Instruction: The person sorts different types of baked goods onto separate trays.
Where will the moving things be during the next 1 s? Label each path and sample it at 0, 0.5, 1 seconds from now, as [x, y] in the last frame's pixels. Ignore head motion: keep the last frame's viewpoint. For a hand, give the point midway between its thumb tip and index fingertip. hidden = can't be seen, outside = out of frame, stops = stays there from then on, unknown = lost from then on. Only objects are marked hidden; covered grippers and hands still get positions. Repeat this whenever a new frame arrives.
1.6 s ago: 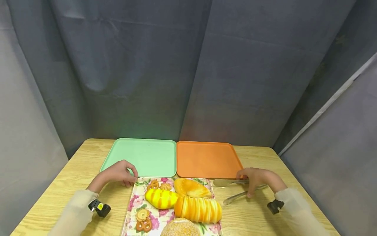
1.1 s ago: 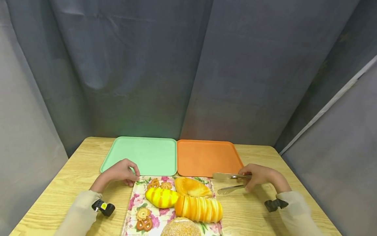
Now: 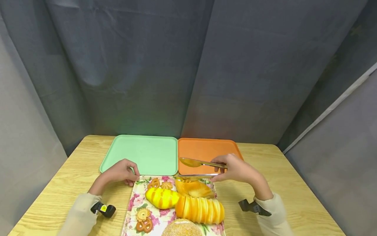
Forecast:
metal tongs: [207, 169] [215, 176] [214, 177]
right hand: [216, 173] [223, 176] [223, 174]

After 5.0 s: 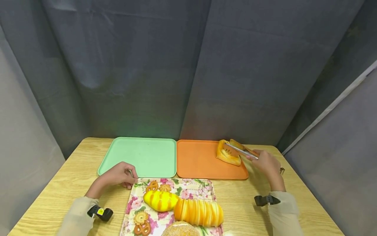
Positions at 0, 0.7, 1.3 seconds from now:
metal tongs: [246, 151] [247, 151] [237, 145]
right hand: [252, 153] [251, 153] [244, 150]

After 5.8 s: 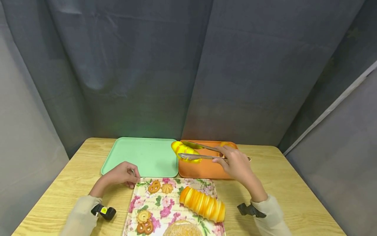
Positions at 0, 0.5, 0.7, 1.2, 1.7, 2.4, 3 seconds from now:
metal tongs: [206, 152] [218, 143] [220, 144] [222, 148] [225, 151] stops
small yellow croissant: [186, 151] [201, 140] [205, 141] [209, 146] [213, 150] stops
right hand: [217, 154] [228, 148] [230, 147] [232, 151] [234, 154] [236, 153] [235, 151]

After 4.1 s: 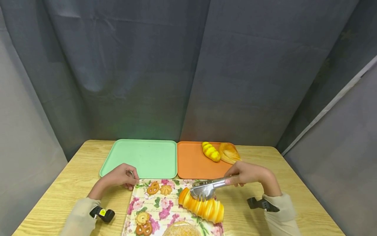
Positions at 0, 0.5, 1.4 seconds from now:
metal tongs: [217, 184] [216, 188] [214, 153]
long striped bread loaf: [201, 206] [201, 207] [194, 157]
right hand: [230, 182] [231, 188] [226, 158]

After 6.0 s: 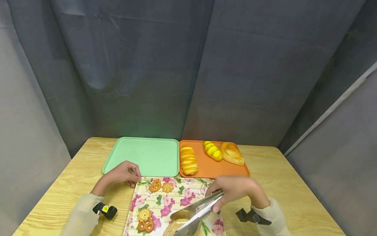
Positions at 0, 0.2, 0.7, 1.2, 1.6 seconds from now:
metal tongs: [199, 210] [199, 211] [197, 201] [193, 184] [203, 166]
sesame bun: [182, 229] [182, 228] [179, 221] [172, 194] [179, 169]
right hand: [216, 205] [216, 207] [212, 196] [209, 179] [217, 164]

